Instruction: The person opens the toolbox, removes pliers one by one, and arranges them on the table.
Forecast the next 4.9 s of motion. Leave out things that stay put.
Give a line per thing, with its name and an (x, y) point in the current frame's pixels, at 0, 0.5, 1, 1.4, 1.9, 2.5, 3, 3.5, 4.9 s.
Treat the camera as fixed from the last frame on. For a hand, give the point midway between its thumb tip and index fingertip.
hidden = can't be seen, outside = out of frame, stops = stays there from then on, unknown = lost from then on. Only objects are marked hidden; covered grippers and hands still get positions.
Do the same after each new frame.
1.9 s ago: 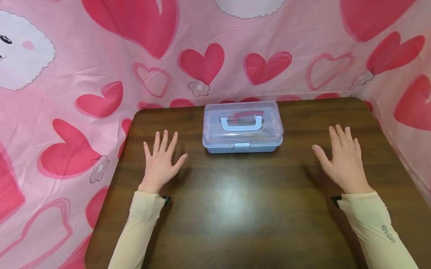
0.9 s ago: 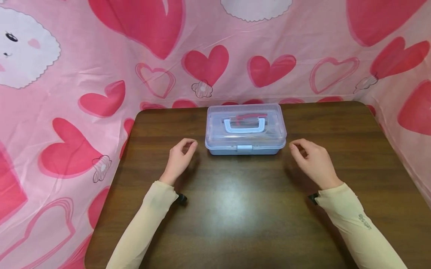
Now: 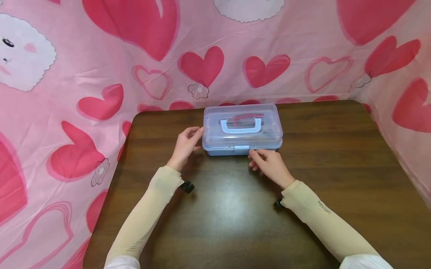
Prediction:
right hand: (249, 157) (243, 153) (243, 151) (243, 151) (243, 150) (244, 150) (245, 155) (246, 152) (247, 163)

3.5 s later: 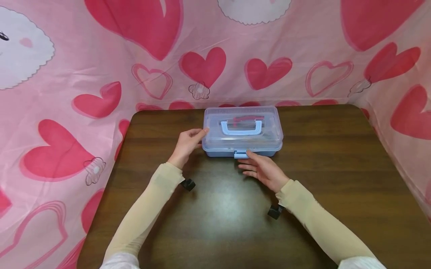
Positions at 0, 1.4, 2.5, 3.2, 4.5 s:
blue plastic toolbox with clear lid: (242, 132) (242, 132) (242, 132) (242, 132) (243, 143)
left hand: (205, 129) (204, 130) (204, 131) (208, 136) (207, 150)
right hand: (246, 154) (247, 165) (272, 158) (279, 140) (282, 152)

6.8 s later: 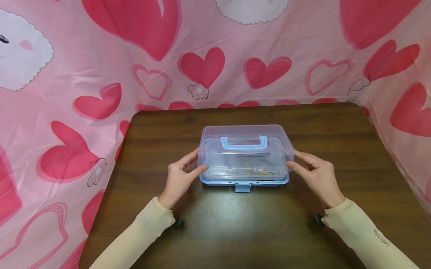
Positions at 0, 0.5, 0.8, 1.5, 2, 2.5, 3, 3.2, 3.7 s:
left hand: (204, 159) (204, 158) (202, 158) (199, 153) (198, 142) (198, 131) (198, 123) (198, 121) (198, 114)
right hand: (291, 159) (291, 158) (292, 162) (296, 155) (298, 142) (297, 130) (295, 121) (295, 118) (291, 110)

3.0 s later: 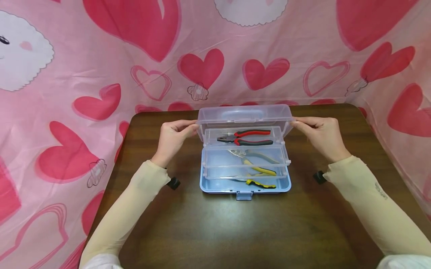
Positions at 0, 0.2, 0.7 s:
left hand: (197, 123) (198, 121) (198, 114)
right hand: (294, 121) (293, 118) (290, 110)

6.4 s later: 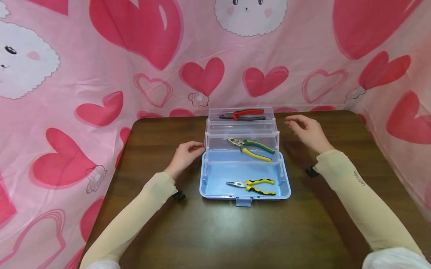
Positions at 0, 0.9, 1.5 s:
left hand: (203, 148) (203, 160) (203, 160)
right hand: (289, 120) (280, 113) (260, 109)

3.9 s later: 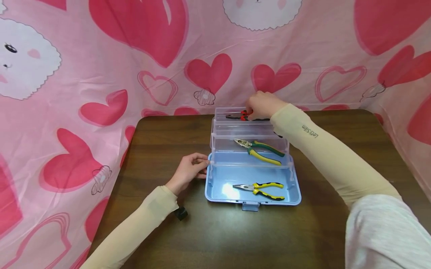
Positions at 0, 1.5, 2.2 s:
red and black pliers: (248, 116) (246, 117) (243, 105)
right hand: (250, 118) (247, 118) (244, 108)

